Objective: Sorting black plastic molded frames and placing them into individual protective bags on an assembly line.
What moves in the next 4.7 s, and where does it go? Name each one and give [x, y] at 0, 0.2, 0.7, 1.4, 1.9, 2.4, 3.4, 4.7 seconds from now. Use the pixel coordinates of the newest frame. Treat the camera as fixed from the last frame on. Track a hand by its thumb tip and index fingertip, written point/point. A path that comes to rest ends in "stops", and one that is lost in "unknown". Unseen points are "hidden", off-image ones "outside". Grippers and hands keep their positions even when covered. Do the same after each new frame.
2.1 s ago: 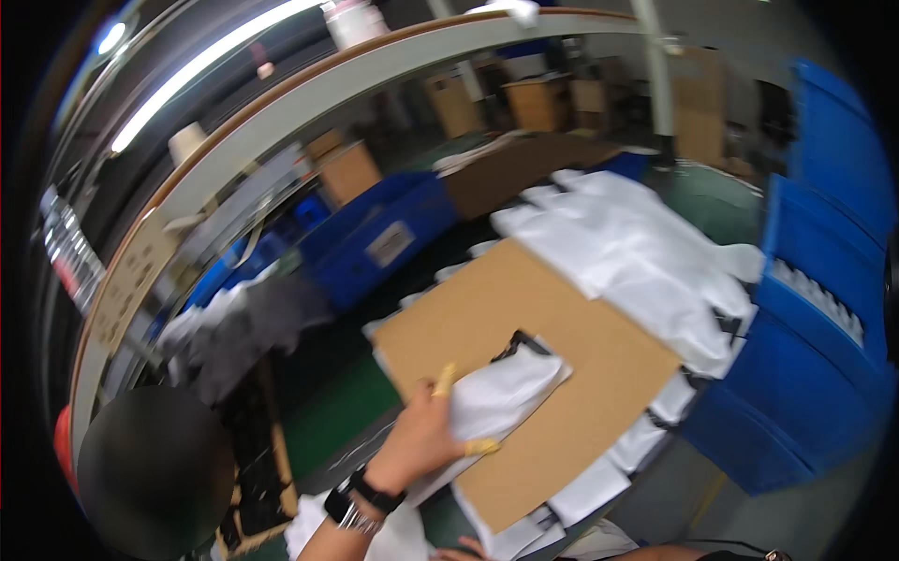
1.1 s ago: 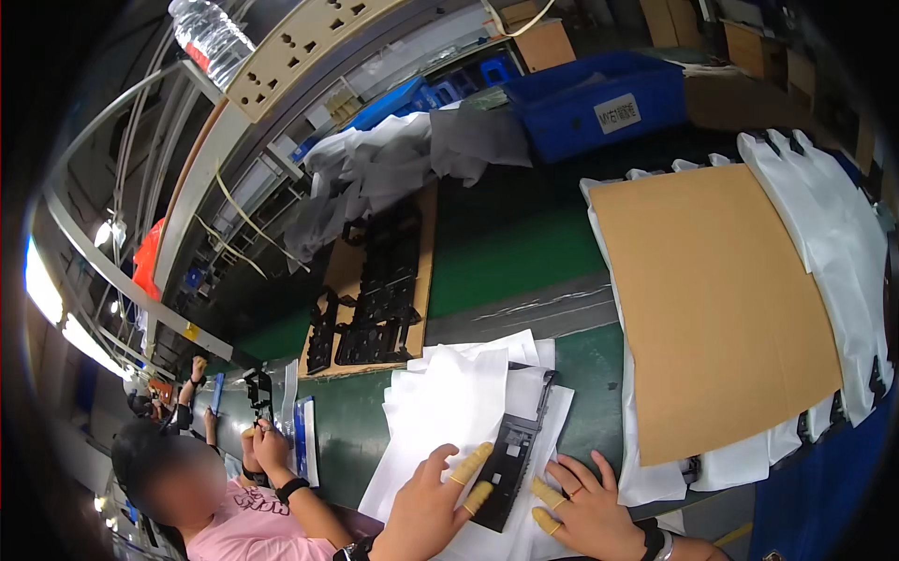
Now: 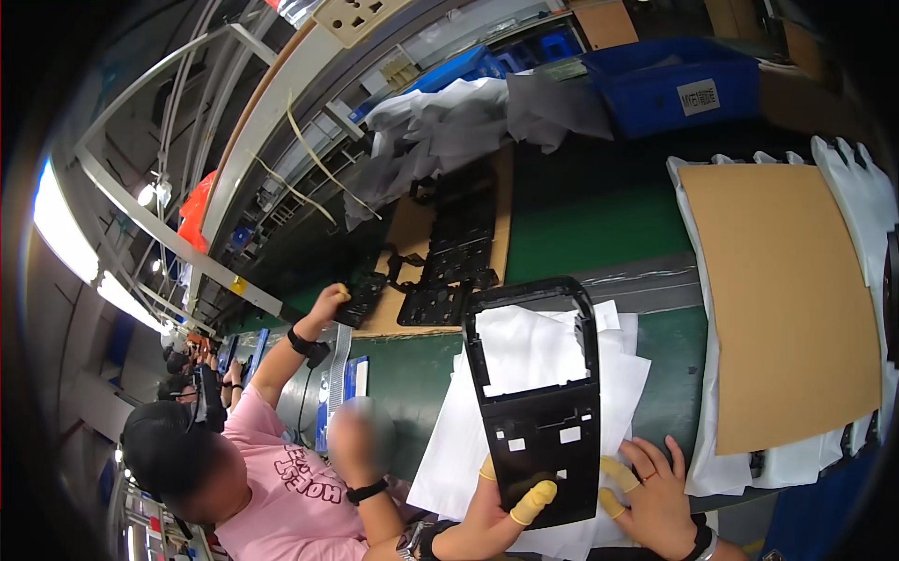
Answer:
black plastic frame: [537, 404] [546, 401] [550, 400] [535, 396] [534, 393] [523, 344] [393, 264] hidden
left hand: [528, 487]/[507, 448] [534, 487]/[514, 447] [538, 486]/[520, 446] [470, 398]/[508, 374] [463, 399]/[503, 373] [496, 429]/[493, 401] [387, 240]/[398, 247] [743, 336]/[697, 272]
right hand: [605, 496]/[606, 466] [603, 499]/[609, 467] [597, 495]/[605, 459] [598, 492]/[603, 472] [599, 492]/[609, 478] [602, 488]/[592, 455] [588, 488]/[584, 453] [565, 485]/[560, 449]

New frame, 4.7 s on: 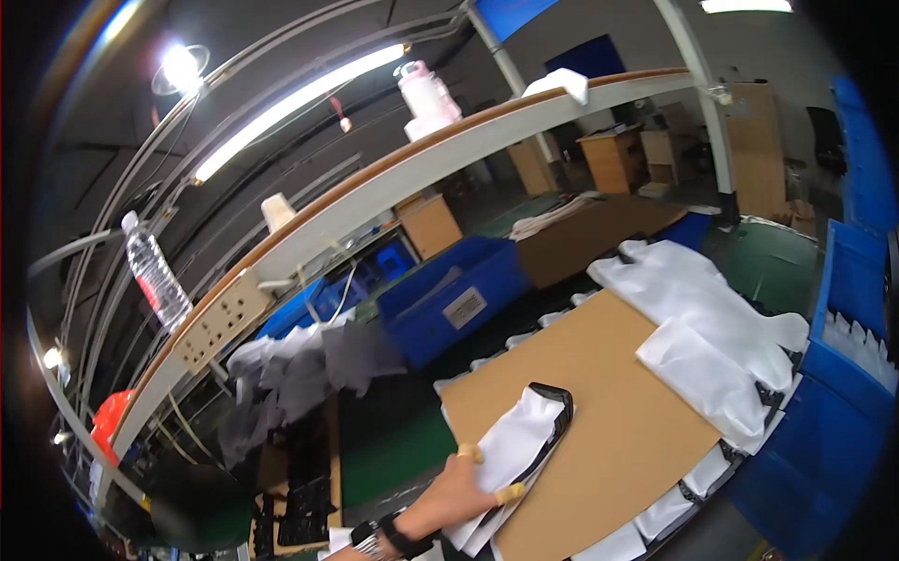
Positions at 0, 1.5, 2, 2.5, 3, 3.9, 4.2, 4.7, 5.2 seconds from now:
black plastic frame: [545, 438] outside outside outside outside [336, 540] [333, 491] [319, 430] [331, 432]
white foam wrap: [506, 452] outside stops
left hand: [522, 487]/[476, 457] outside outside outside outside outside/[327, 558] [364, 534]/[348, 509] [363, 441]/[348, 433] [370, 439]/[351, 433]

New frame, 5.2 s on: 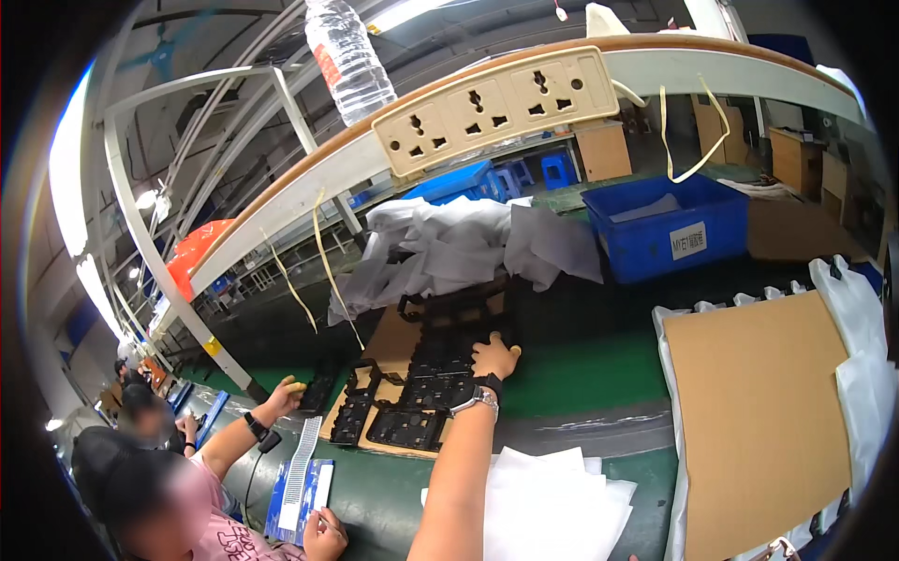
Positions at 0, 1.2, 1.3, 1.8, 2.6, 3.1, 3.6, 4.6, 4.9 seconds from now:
black plastic frame: [489, 325] [479, 322] [499, 307] [490, 321] [477, 343] stops
black plastic frame: hidden hidden hidden hidden [828, 408] [729, 380] [517, 512] [502, 515] [483, 512]
white foam wrap: hidden [872, 417] [872, 417] hidden [818, 455] [749, 487] [601, 557] outside outside
left hand: [518, 346]/[494, 332] [515, 332]/[486, 315] [541, 313]/[517, 295] [820, 424]/[824, 402] [769, 482]/[761, 421] [703, 496]/[657, 437] outside/[514, 538] [474, 560]/[458, 526] [439, 534]/[433, 520]
right hand: outside outside outside outside/[624, 535] outside outside outside outside outside

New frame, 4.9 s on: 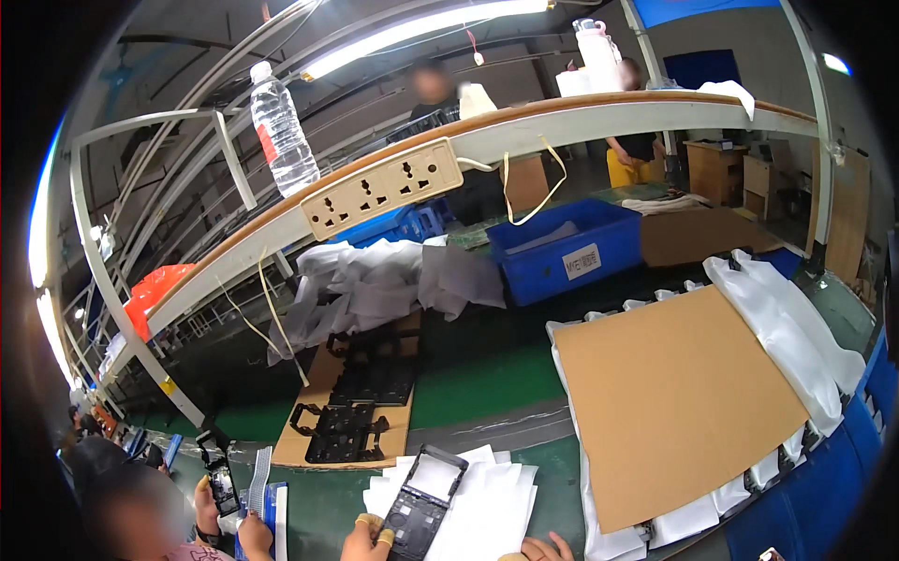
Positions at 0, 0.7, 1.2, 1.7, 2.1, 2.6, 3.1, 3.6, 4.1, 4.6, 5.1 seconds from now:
black plastic frame: [420, 509] [389, 475] [401, 470] [411, 465] [431, 460] [343, 499] [350, 506] [351, 518] [350, 515] stops
left hand: [386, 531]/[378, 520] [371, 518]/[376, 498] [411, 519]/[392, 482] [425, 516]/[408, 477] [449, 508]/[419, 464] [382, 516]/[400, 520] [398, 517]/[417, 524] [366, 511]/[408, 502] [351, 537]/[390, 488] [340, 509]/[388, 478] [331, 504]/[377, 476]

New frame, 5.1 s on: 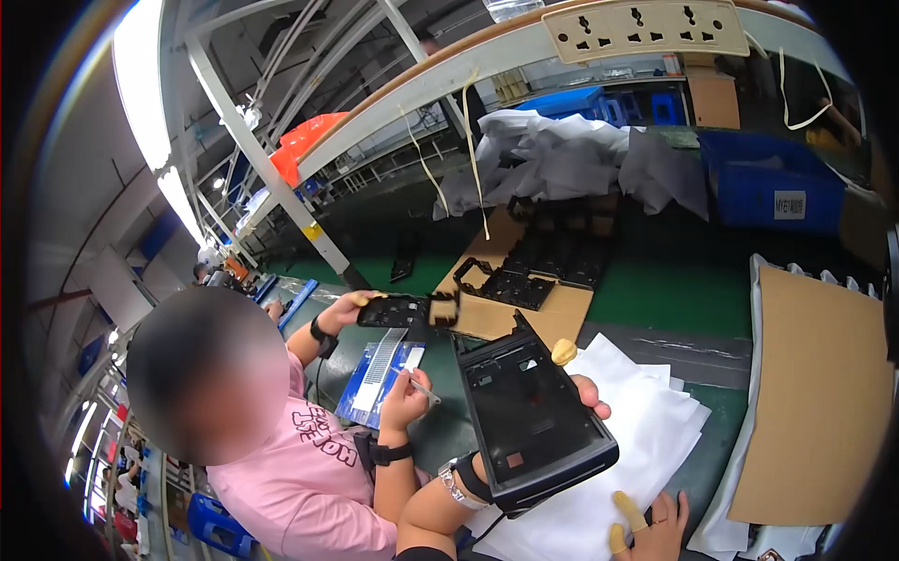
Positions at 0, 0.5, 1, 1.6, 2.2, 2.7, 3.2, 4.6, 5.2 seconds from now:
black plastic frame: [530, 411] [517, 412] [509, 387] [587, 379] [471, 320] [487, 311] stops
black plastic frame: hidden hidden hidden hidden hidden hidden hidden [728, 465] [608, 472]
white foam wrap: hidden hidden hidden hidden hidden hidden hidden [722, 434] [570, 422]
left hand: [501, 394]/[570, 370] [468, 371]/[549, 354] [497, 373]/[563, 387] [552, 386]/[554, 370] [461, 322]/[470, 325] [638, 337]/[631, 322] [852, 416]/[869, 383] [701, 479]/[700, 425] [561, 472]/[551, 432]
right hand: [618, 528]/[623, 495] [620, 530]/[625, 497] [620, 531]/[626, 497] [620, 532]/[625, 496] [618, 533]/[626, 497] [611, 531]/[622, 497] [580, 526]/[597, 491] [602, 530]/[602, 539] [607, 533]/[616, 504]

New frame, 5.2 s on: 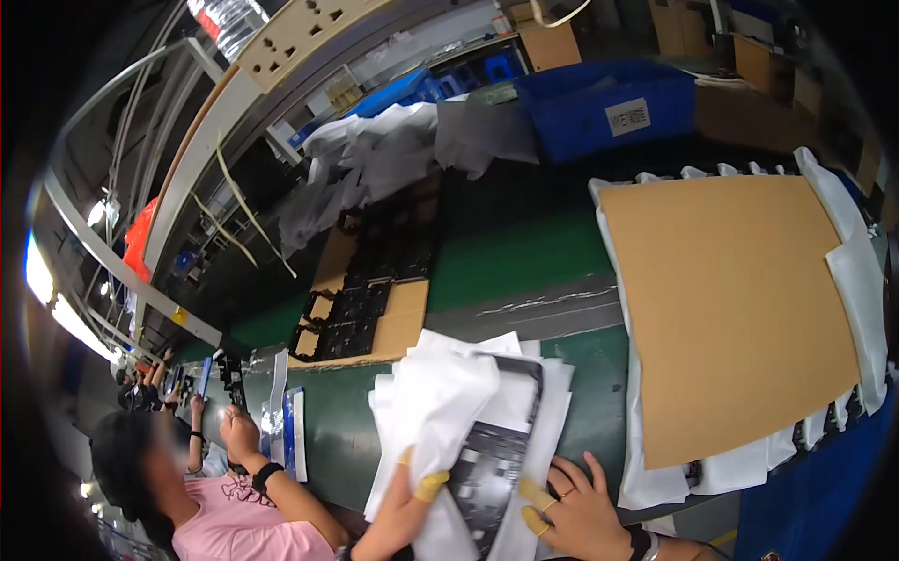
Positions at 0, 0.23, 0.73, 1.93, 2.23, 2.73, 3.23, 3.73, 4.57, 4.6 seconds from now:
black plastic frame: [499, 456] [497, 453] [508, 452] [470, 450] [448, 467] [443, 451] [448, 436] [432, 410] [355, 391] [353, 398]
white foam wrap: [438, 421] [450, 461] stops
left hand: [445, 472]/[427, 436] [372, 518]/[353, 488] [516, 534]/[456, 474] [407, 535]/[484, 488] [379, 510]/[469, 476] [375, 484]/[464, 433] [498, 528]/[479, 458] [443, 501]/[431, 473] [374, 443]/[348, 431] [371, 450]/[344, 440]

